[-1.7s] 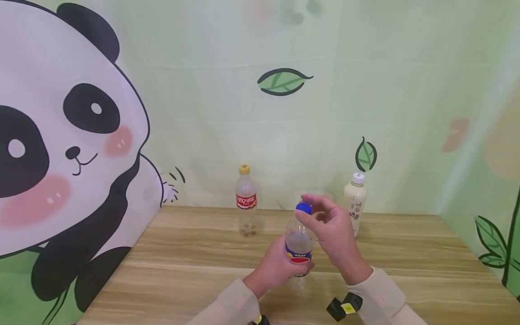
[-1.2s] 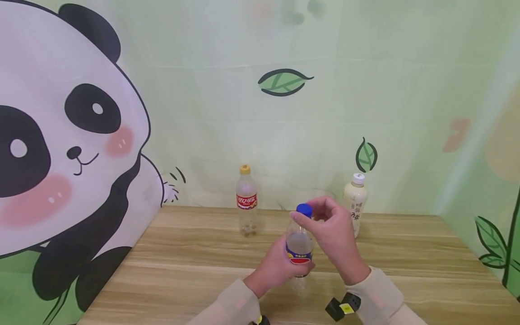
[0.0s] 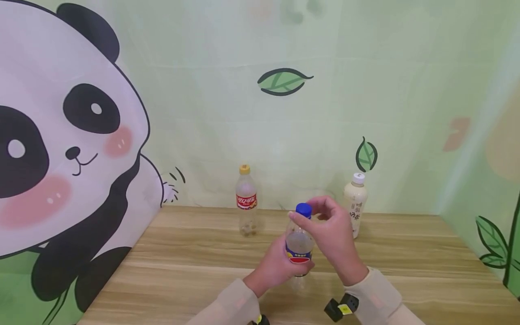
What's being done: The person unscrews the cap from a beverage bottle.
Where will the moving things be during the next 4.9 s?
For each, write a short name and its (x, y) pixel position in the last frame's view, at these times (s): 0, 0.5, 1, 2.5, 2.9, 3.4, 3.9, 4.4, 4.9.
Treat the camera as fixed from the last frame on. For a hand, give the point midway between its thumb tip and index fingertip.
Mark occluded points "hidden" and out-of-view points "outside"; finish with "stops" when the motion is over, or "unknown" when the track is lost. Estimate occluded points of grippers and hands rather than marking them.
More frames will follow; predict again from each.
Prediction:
clear plastic bottle with blue label: (299, 248) (299, 249) (298, 249) (297, 247) (296, 243) (293, 235) (293, 226) (295, 216) (296, 211)
blue bottle cap: (304, 209) (303, 209) (302, 208) (303, 205) (306, 204) (307, 213) (310, 227) (308, 242) (305, 255)
left hand: (305, 243) (304, 244) (304, 243) (303, 242) (301, 237) (298, 230) (299, 222) (297, 212) (297, 207)
right hand: (292, 206) (292, 206) (291, 204) (292, 201) (296, 201) (298, 209) (300, 222) (299, 236) (298, 248)

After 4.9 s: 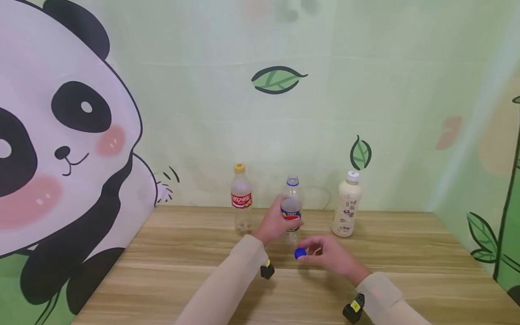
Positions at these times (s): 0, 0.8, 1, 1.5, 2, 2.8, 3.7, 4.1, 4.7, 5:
blue bottle cap: (301, 254) (293, 262) (293, 262) (293, 262) stops
left hand: (292, 206) (294, 202) (293, 201) (291, 201) (289, 206) (280, 213) (300, 232) (321, 227) (325, 213) (328, 206)
right hand: (293, 246) (285, 255) (286, 255) (286, 256) (287, 255) (297, 235) (312, 219) (327, 194) (351, 171) (350, 171)

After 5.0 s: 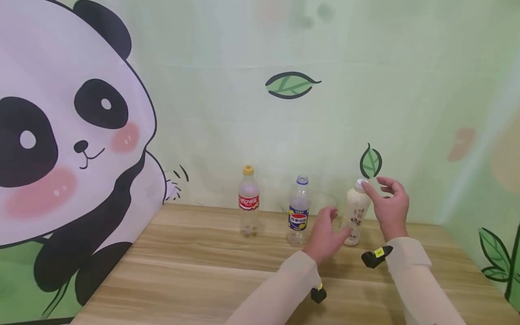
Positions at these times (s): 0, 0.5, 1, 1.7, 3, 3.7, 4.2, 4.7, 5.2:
cream-colored drink bottle: (355, 212) (355, 212) (355, 214) (355, 216) (329, 233) (309, 248) (301, 255) stops
white bottle cap: (362, 183) (362, 183) (362, 184) (363, 185) (338, 195) (315, 209) (306, 215) stops
left hand: (335, 212) (337, 209) (342, 208) (345, 211) (328, 227) (311, 243) (304, 249) stops
right hand: (359, 178) (352, 178) (352, 178) (348, 180) (324, 194) (302, 208) (295, 215) stops

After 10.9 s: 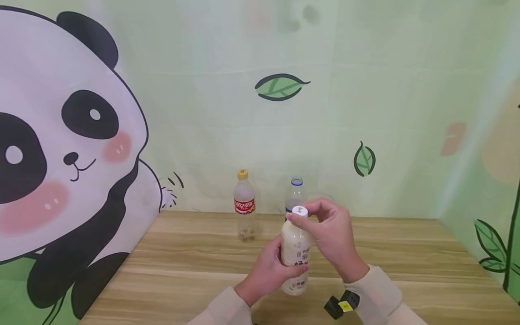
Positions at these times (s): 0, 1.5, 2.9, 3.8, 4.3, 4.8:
cream-colored drink bottle: (296, 251) (297, 252) (299, 260) (300, 266) (302, 263) (301, 258)
white bottle cap: (299, 211) (301, 210) (304, 217) (306, 221) (306, 219) (305, 216)
left hand: (300, 245) (302, 246) (303, 256) (301, 262) (306, 261) (305, 254)

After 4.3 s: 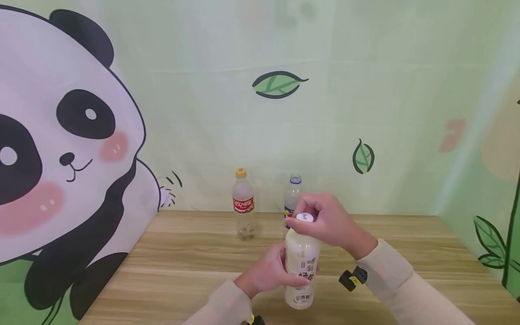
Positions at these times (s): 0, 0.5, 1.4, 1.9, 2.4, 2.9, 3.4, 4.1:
cream-colored drink bottle: (301, 262) (300, 257) (300, 258) (299, 258) (299, 256) (299, 255) (299, 251) (299, 249)
left hand: (305, 259) (304, 253) (304, 255) (303, 256) (304, 250) (302, 251) (303, 246) (303, 243)

